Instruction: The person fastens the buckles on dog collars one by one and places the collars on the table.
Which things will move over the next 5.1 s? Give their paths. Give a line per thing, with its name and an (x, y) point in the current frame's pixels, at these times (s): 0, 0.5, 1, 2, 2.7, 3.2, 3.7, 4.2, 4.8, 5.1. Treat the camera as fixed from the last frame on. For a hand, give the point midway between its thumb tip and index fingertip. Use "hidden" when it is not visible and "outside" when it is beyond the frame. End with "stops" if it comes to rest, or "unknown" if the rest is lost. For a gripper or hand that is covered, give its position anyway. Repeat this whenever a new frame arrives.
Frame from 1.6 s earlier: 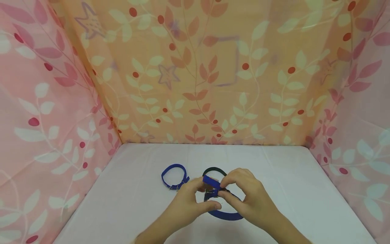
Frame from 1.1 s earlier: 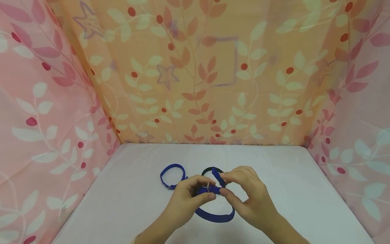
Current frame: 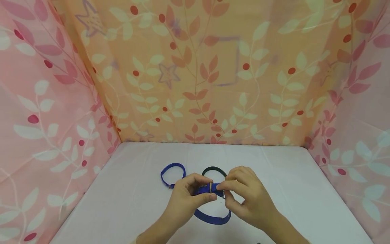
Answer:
blue dog collar with metal buckle: (213, 203) (211, 199) (215, 196) (215, 193) (216, 188) (217, 189) (214, 189) (212, 189) (214, 192) (216, 197)
left hand: (214, 191) (209, 185) (206, 183) (191, 172) (199, 174) (212, 185) (210, 185) (210, 185) (215, 188) (218, 195)
right hand: (223, 190) (219, 187) (221, 186) (222, 187) (224, 182) (226, 181) (224, 183) (223, 184) (223, 182) (223, 186)

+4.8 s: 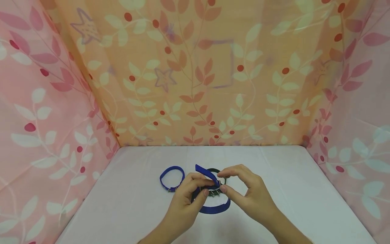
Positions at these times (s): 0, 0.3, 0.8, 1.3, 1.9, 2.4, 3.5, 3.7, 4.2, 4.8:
blue dog collar with metal buckle: (211, 194) (213, 199) (213, 201) (208, 199) (205, 201) (205, 202) (206, 199) (204, 193) (204, 187) (210, 185)
left hand: (212, 189) (215, 197) (210, 189) (211, 193) (209, 191) (208, 191) (210, 193) (206, 189) (199, 185) (192, 182)
right hand: (219, 184) (219, 187) (220, 189) (218, 189) (218, 189) (220, 193) (217, 194) (217, 193) (220, 191) (226, 188)

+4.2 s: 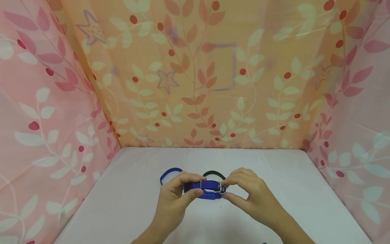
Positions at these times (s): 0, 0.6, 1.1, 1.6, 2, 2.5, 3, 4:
blue dog collar with metal buckle: (206, 188) (211, 186) (216, 183) (215, 185) (216, 183) (216, 179) (217, 173) (245, 174)
left hand: (201, 186) (194, 183) (201, 184) (202, 181) (202, 181) (201, 177) (201, 174) (234, 177)
right hand: (222, 193) (228, 189) (228, 188) (225, 192) (226, 186) (229, 179) (233, 174) (259, 177)

